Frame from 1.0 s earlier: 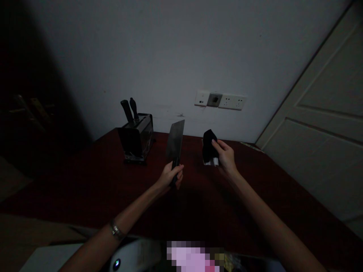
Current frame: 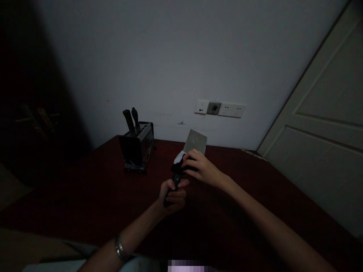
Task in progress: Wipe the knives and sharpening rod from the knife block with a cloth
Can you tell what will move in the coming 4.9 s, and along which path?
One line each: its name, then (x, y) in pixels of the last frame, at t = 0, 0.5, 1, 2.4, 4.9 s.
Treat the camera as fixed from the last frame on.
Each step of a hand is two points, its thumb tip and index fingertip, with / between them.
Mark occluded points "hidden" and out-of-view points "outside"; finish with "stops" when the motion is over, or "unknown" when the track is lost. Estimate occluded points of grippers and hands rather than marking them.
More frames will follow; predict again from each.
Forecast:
cleaver with black handle: (189, 151) (186, 150) (188, 150) (189, 148) (156, 98)
black and white cloth: (180, 163) (178, 163) (180, 160) (184, 157) (208, 187)
left hand: (176, 187)/(177, 186) (173, 188)/(175, 185) (177, 187)/(178, 185) (180, 176)/(179, 175) (191, 167)/(202, 174)
right hand: (184, 171)/(182, 170) (182, 170)/(181, 169) (184, 165)/(183, 164) (186, 157)/(185, 156) (152, 56)/(157, 62)

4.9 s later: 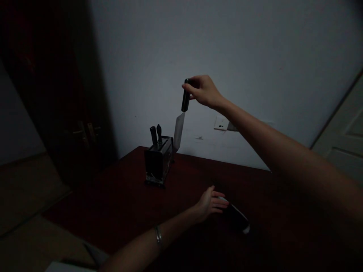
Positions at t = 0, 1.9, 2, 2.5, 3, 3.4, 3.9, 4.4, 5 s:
cleaver with black handle: (181, 118) (162, 128) (162, 133) (162, 139) (163, 138) (162, 138) (160, 139) (162, 136) (162, 136)
left hand: (212, 187)/(225, 197) (206, 185)/(213, 196) (206, 185)/(213, 195) (205, 186)/(213, 196) (210, 194)/(213, 195) (209, 212)/(214, 208) (155, 128)/(161, 127) (157, 131)/(159, 128) (160, 125)/(160, 125)
right hand: (182, 86)/(185, 89) (159, 112)/(164, 115) (159, 115)/(165, 119) (159, 131)/(166, 134) (159, 133)/(164, 133) (159, 133)/(161, 129) (160, 135)/(161, 133) (166, 139)/(167, 125) (195, 140)/(194, 129)

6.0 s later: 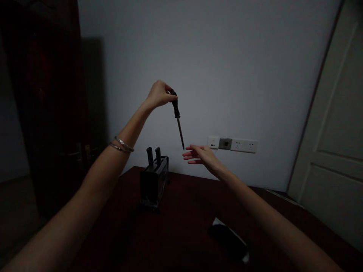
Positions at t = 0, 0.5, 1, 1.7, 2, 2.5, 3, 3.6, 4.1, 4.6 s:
black and white cloth: (229, 240) (229, 240) (229, 240) (229, 240) (218, 231) (208, 207) (214, 208) (214, 199) (209, 186) (210, 202)
sharpening rod with black handle: (179, 122) (208, 173) (209, 185) (222, 191) (219, 201) (209, 197) (209, 195) (212, 206) (212, 217) (215, 200)
left hand: (176, 99)/(174, 96) (202, 157)/(202, 154) (206, 189)/(206, 181) (204, 225)/(199, 228) (222, 236)/(213, 230) (201, 197)/(207, 201) (210, 205)/(212, 209) (214, 192)/(213, 195) (208, 179)/(208, 182) (203, 197)/(204, 198)
right hand: (190, 146)/(185, 151) (208, 169)/(195, 172) (208, 179)/(205, 179) (223, 199)/(217, 202) (222, 209)/(216, 215) (213, 208)/(209, 213) (210, 205)/(208, 214) (214, 208)/(210, 219) (213, 221)/(208, 233) (215, 206)/(213, 215)

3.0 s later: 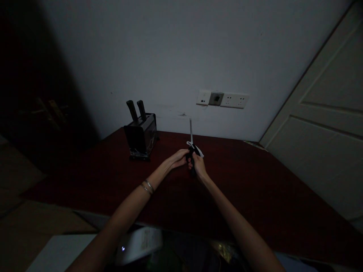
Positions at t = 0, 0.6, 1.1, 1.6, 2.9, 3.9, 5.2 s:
black and white cloth: (194, 151) (196, 145) (193, 135) (191, 145) (192, 132) (198, 148) (183, 129)
sharpening rod with black handle: (192, 144) (193, 151) (192, 159) (196, 146) (191, 157) (194, 145) (195, 152)
left hand: (192, 151)/(193, 154) (197, 142)/(196, 144) (192, 132)/(193, 134) (187, 146)/(187, 147) (190, 129)/(191, 129) (197, 154)/(197, 152) (180, 128)/(180, 126)
right hand: (192, 151)/(190, 158) (195, 153)/(191, 161) (193, 161)/(188, 170) (195, 151)/(194, 158) (192, 163)/(189, 170) (195, 153)/(193, 160) (195, 162)/(197, 168)

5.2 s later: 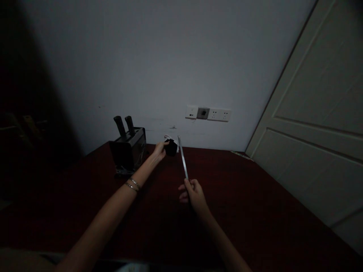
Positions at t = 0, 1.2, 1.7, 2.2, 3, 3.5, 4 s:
black and white cloth: (171, 147) (187, 167) (184, 161) (185, 164) (187, 169) (188, 160) (182, 149)
sharpening rod with black handle: (185, 168) (185, 164) (184, 167) (179, 175) (186, 162) (188, 165) (186, 173)
left hand: (170, 143)/(170, 141) (188, 169)/(187, 169) (184, 158)/(184, 157) unknown
right hand: (185, 179)/(187, 185) (185, 168)/(185, 174) (184, 170)/(186, 178) (182, 185)/(183, 193) (187, 170)/(190, 176) (189, 171)/(191, 178) (187, 182)/(189, 190)

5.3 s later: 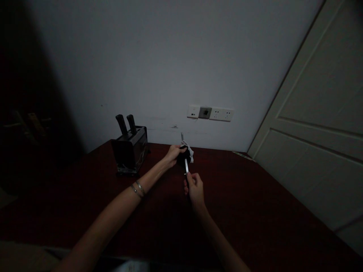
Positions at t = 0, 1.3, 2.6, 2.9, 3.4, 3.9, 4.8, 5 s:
black and white cloth: (185, 154) (180, 165) (178, 168) (177, 169) (178, 169) (176, 173) (179, 165) (182, 169)
sharpening rod with black handle: (187, 165) (183, 149) (180, 151) (179, 151) (178, 152) (179, 156) (184, 151) (182, 151)
left hand: (188, 150)/(188, 150) (182, 164)/(184, 160) (181, 168)/(184, 167) (182, 167)/(183, 168) (183, 168)/(186, 166) (182, 171)/(186, 170) (181, 162)/(185, 162) (186, 165)/(188, 161)
right hand: (188, 172)/(189, 180) (186, 169)/(190, 165) (184, 174)/(183, 176) (184, 175)/(184, 181) (186, 172)/(184, 179) (187, 175)/(182, 181) (188, 170)/(187, 167) (188, 175)/(186, 169)

